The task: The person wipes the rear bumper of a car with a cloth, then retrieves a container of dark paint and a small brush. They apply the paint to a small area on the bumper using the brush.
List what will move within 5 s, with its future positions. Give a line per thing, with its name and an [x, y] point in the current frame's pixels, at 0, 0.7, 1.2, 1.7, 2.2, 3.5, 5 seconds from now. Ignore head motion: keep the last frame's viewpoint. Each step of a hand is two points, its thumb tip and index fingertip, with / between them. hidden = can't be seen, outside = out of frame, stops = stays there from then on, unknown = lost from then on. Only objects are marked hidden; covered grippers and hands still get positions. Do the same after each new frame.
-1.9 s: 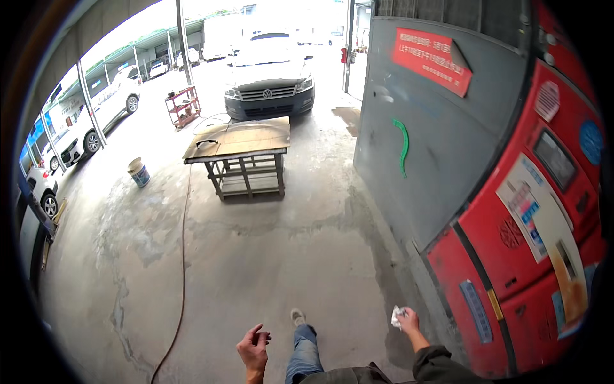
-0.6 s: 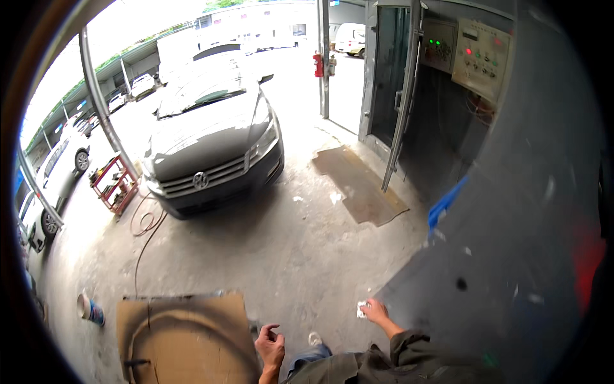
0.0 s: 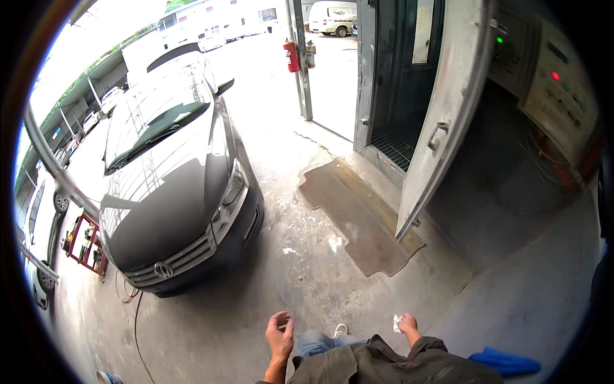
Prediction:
crumpled white cloth: [397, 324] [388, 205] [409, 132] [440, 118] [468, 113] [485, 125] [482, 127]
left hand: [291, 320]/[285, 313] [332, 142]/[333, 146] [396, 113]/[394, 117] [423, 96]/[422, 99] [452, 95]/[450, 96] [458, 121]/[459, 122] [458, 124]/[459, 126]
right hand: [395, 323]/[401, 317] [391, 201]/[392, 203] [409, 130]/[412, 133] [440, 117]/[443, 120] [468, 113]/[471, 114] [484, 127]/[485, 123] [481, 129]/[483, 125]

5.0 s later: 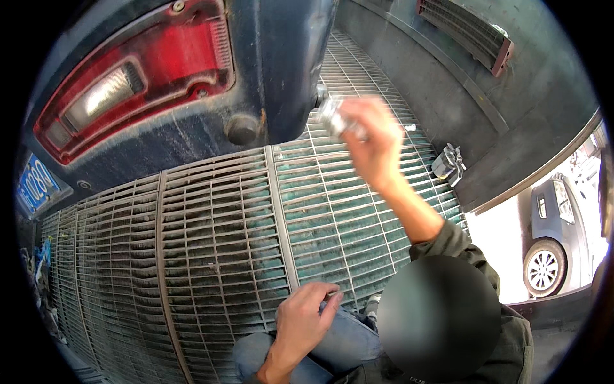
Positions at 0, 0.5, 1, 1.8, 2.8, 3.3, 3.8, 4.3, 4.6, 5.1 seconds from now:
crumpled white cloth: [335, 116] [308, 143] [352, 20] [292, 134] [306, 85] [290, 153] [201, 182] [285, 135] [288, 140] [433, 298]
left hand: [337, 295]/[333, 288] [331, 290]/[327, 284] [296, 288]/[292, 283] [334, 291]/[328, 285] [376, 355]/[366, 344] [380, 371]/[375, 362] [361, 345]/[354, 337] [342, 336]/[339, 326] [328, 326]/[324, 317] outside
right hand: [339, 126]/[336, 107] [313, 160]/[313, 139] [349, 52]/[361, 23] [297, 149]/[293, 142] [294, 92]/[303, 84] [291, 152]/[296, 148] [198, 176]/[198, 175] [281, 150]/[281, 144] [291, 159]/[292, 161] [433, 302]/[437, 297]

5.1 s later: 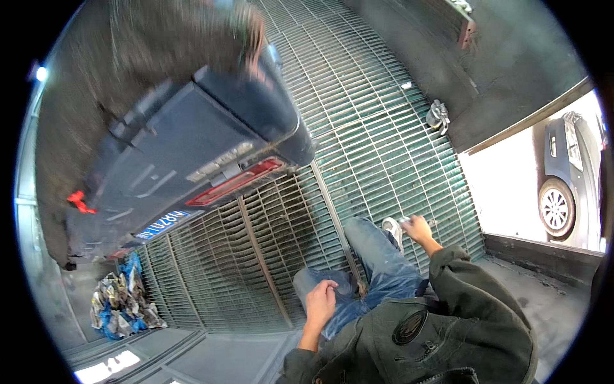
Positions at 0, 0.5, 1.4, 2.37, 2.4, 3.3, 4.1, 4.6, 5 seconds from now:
crumpled white cloth: [405, 222] [495, 272] [574, 188] [549, 81] [547, 78] [496, 2] outside outside outside
left hand: [330, 286]/[333, 284] [402, 251]/[414, 239] [557, 162]/[555, 163] [532, 113]/[529, 115] [532, 107]/[530, 109] [501, 2]/[500, 0] outside outside outside
right hand: [402, 225]/[409, 221] [497, 266]/[495, 262] [578, 193]/[575, 191] [549, 78]/[547, 78] [546, 73]/[544, 74] [496, 0]/[494, 2] outside outside outside

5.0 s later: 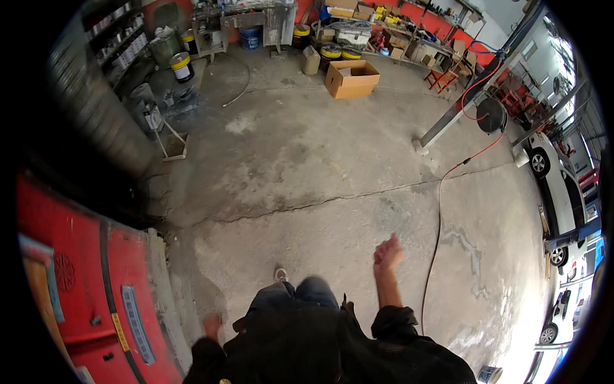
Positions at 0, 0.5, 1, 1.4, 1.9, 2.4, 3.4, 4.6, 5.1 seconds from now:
crumpled white cloth: [400, 243] [416, 64] hidden hidden hidden hidden hidden hidden hidden
white paper towel roll: hidden hidden hidden [234, 20] [234, 20] [234, 20] [234, 20] [235, 17] [240, 4]
left hand: [220, 323]/[217, 322] [222, 176]/[223, 180] [234, 168]/[231, 170] [217, 54]/[216, 55] [234, 42]/[235, 45] [264, 12]/[265, 11] [245, 14]/[245, 15] [233, 21]/[235, 20] [237, 5]/[237, 8]
right hand: [396, 233]/[390, 248] [411, 59]/[417, 57] [374, 46]/[381, 47] [330, 63]/[331, 66] [305, 37]/[305, 38] [309, 6]/[310, 8] [257, 7]/[254, 8] [252, 10]/[252, 12] [246, 6]/[244, 8]

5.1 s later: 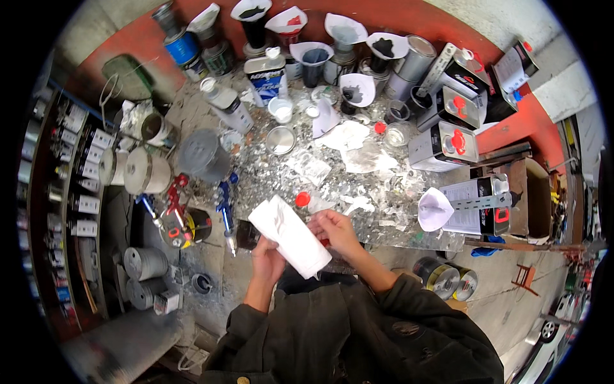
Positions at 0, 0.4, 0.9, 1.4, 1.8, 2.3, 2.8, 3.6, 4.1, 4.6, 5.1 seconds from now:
white paper towel roll: [290, 237] [281, 241] [277, 240] [269, 248] [251, 244] [260, 235] stops
white paper towel sheet: hidden [300, 211] [305, 224] [303, 233] [365, 198] [319, 225] [312, 214] [319, 246] [328, 232] [327, 215] [333, 204]
left hand: [274, 243]/[279, 216] [276, 245]/[272, 220] [281, 234]/[272, 215] [269, 241]/[267, 226] [262, 239]/[237, 231] [308, 220]/[305, 200] [301, 210]/[300, 193] [340, 215]/[345, 229] [339, 200]/[348, 212] [337, 182]/[343, 191] [344, 167]/[349, 177]
right hand: [317, 216]/[308, 216] [305, 228]/[306, 232] [314, 214]/[317, 213] [328, 204]/[332, 213] [378, 172]/[374, 184] [328, 219]/[323, 201] [345, 211]/[340, 204] [343, 209]/[337, 210] [356, 184]/[339, 182] [348, 171]/[342, 171] [356, 168]/[341, 165]

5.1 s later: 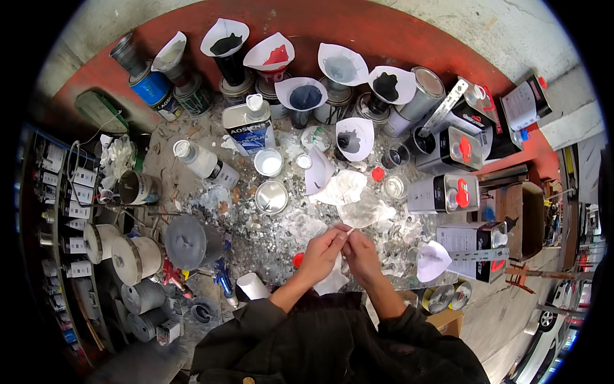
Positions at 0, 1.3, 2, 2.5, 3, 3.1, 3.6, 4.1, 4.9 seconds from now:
white paper towel sheet: [333, 273] [396, 230] [374, 285] [349, 344] outside outside outside outside outside
clear cup of dark paint: [300, 115] [313, 139] [322, 244] [351, 324] outside outside outside outside outside
paper paint strainer with dark blue stain: [301, 95] [313, 124] [378, 225] [342, 260] [342, 260] [342, 260] hidden hidden hidden
left hand: [343, 235]/[348, 242] [327, 142]/[310, 126] [327, 259]/[311, 226] [347, 333]/[350, 294] outside outside outside outside outside
right hand: [355, 234]/[339, 229] [377, 228]/[387, 219] [390, 245]/[387, 250] [337, 324]/[352, 301] outside outside outside outside outside

